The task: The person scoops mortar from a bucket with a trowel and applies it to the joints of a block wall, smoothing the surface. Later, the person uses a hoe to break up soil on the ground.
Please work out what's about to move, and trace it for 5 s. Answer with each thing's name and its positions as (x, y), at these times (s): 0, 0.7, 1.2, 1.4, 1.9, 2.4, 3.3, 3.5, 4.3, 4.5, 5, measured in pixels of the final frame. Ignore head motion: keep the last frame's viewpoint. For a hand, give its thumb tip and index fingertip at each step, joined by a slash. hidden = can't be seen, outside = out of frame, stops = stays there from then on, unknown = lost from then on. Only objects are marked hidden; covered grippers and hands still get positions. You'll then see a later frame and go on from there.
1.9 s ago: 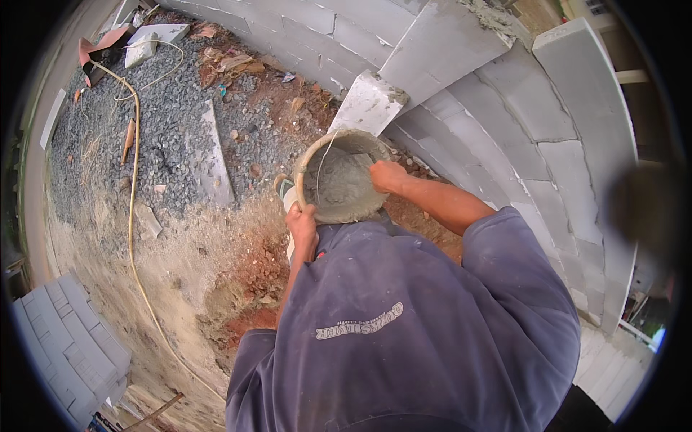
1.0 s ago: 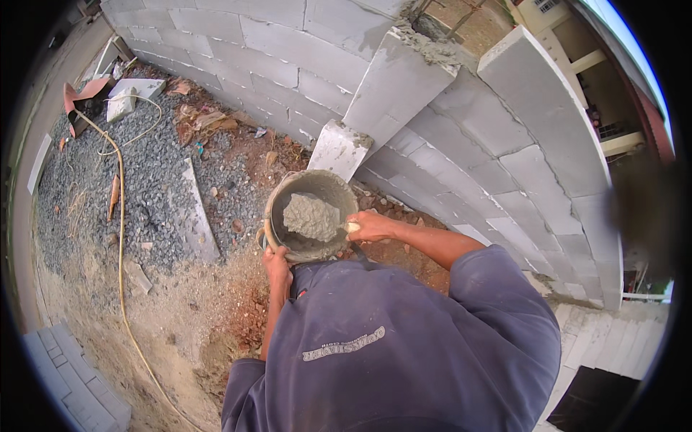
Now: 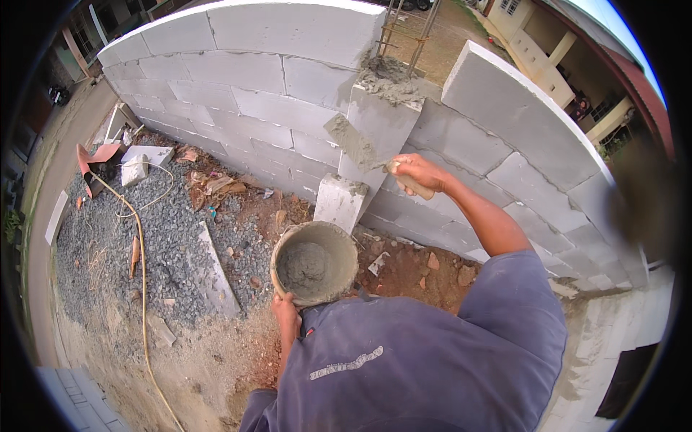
wooden-handled trowel: (371, 158) (324, 280) (337, 266) (353, 227) (393, 94) (392, 89) (412, 106) (420, 92) (412, 87) (412, 87) (443, 56)
right hand: (393, 172)/(390, 176) (338, 281)/(339, 279) (357, 274)/(356, 276) (378, 238)/(376, 239) (411, 98)/(396, 102) (403, 97)/(390, 101) (414, 127)/(409, 129) (416, 102)/(408, 108) (411, 96)/(399, 102) (411, 98)/(398, 102) (434, 78)/(432, 80)

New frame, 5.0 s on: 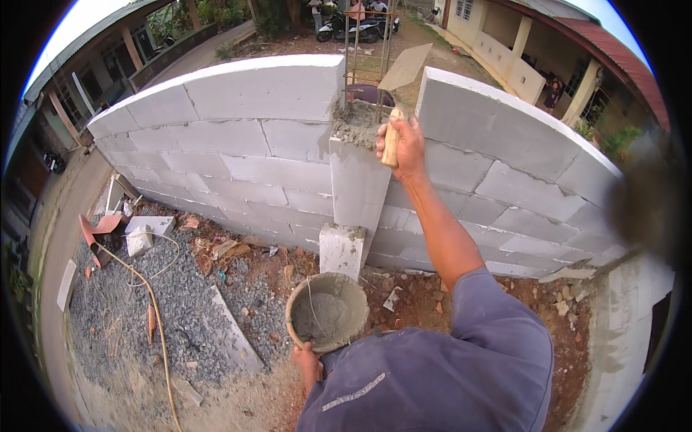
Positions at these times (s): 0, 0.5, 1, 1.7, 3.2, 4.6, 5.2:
wooden-handled trowel: (398, 93) (411, 41) (411, 56) (408, 48) (405, 54) (409, 67) (408, 82)
left hand: (311, 345)/(306, 340) (310, 342)/(306, 337) (310, 344)/(306, 339) (308, 345)/(304, 342) (294, 338)/(298, 339) (285, 341)/(294, 337) (282, 341)/(292, 336)
right hand: (395, 116)/(393, 118) (414, 43)/(400, 49) (417, 52)/(404, 59) (412, 54)/(399, 61) (408, 62)/(396, 69) (412, 65)/(399, 71) (411, 64)/(402, 74)

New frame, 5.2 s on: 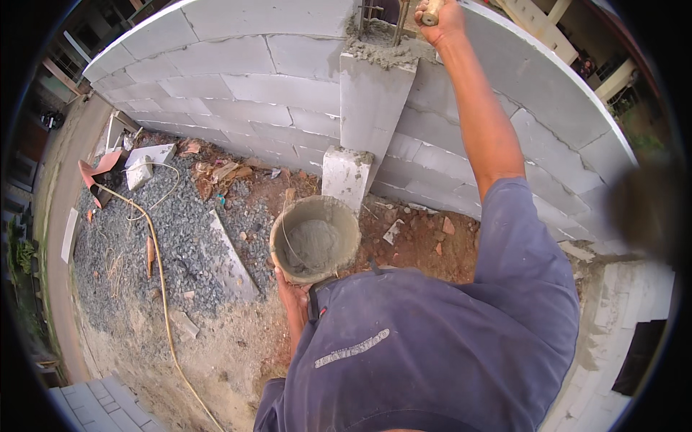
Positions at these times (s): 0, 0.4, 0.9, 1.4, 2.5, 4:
wooden-handled trowel: (435, 5) (431, 7) outside (276, 210) (331, 218) (345, 225)
left hand: (275, 270)/(287, 263) (276, 270)/(287, 264) (276, 269)/(287, 262) (289, 268)/(295, 266) (307, 271)/(306, 273) (299, 273)/(296, 270)
right hand: outside outside outside (295, 235)/(304, 224) (358, 222)/(352, 215) (375, 229)/(369, 220)

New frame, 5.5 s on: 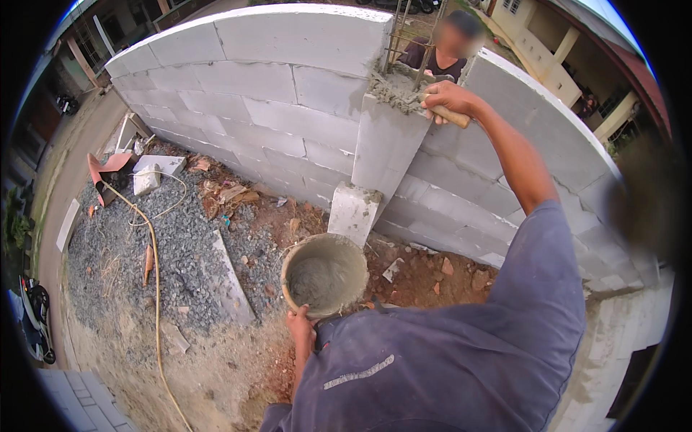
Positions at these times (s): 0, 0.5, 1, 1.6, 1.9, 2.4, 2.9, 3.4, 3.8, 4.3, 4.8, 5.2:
round mortar bucket: (324, 275) (325, 275) (325, 274) (328, 273) (338, 276) (325, 273) stops
wooden-handled trowel: (414, 99) (416, 96) (423, 89) (356, 246) (334, 269) (341, 278) (383, 162) (396, 92) (396, 83) (397, 108) (400, 102) (414, 96)
left hand: (305, 306)/(301, 306) (306, 307)/(302, 304) (305, 306)/(302, 304) (312, 302)/(308, 301) (319, 304)/(316, 301) (309, 305)/(306, 302) (308, 301)/(305, 300) stops
right hand: (425, 104)/(427, 107) (429, 105)/(437, 107) (441, 101)/(448, 105) (381, 244)/(378, 236) (349, 276)/(349, 275) (361, 286)/(359, 279) (398, 171)/(393, 178) (400, 91)/(392, 95) (400, 81)/(390, 84) (411, 108)/(396, 113) (407, 113)/(392, 114) (425, 102)/(413, 104)

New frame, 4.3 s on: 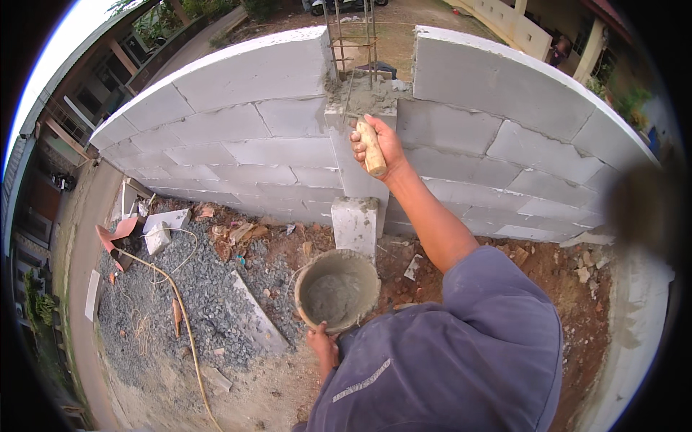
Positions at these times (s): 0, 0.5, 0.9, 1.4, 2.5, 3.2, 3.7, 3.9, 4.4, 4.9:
wooden-handled trowel: (356, 116) (358, 108) (372, 97) (386, 94) (357, 92) (347, 117) (354, 110) (344, 111) (368, 124) (384, 111)
right hand: (369, 111)/(356, 120) (368, 117)/(354, 122) (385, 99)/(373, 105) (399, 88)/(388, 95) (370, 88)/(357, 95) (358, 110)/(346, 121) (360, 103)/(354, 114) (359, 104)/(350, 116) (383, 120)/(379, 131) (403, 108)/(401, 109)

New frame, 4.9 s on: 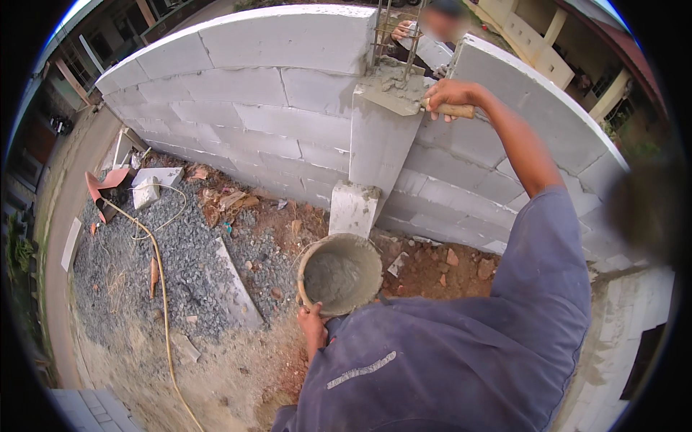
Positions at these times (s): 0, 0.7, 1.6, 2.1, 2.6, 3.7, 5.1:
wooden-handled trowel: (411, 105) (389, 92) (422, 96) (412, 94) (433, 8) hidden hidden
left hand: (319, 304)/(314, 303) (319, 305)/(316, 306) (322, 304)/(318, 306) (321, 303)/(317, 305) (323, 298)/(318, 299) (319, 297)/(315, 299) (322, 290)/(318, 291)
right hand: (430, 106)/(427, 106) (399, 107)/(399, 93) (446, 103)/(446, 98) (426, 108)/(431, 105) (440, 34)/(431, 37) outside outside

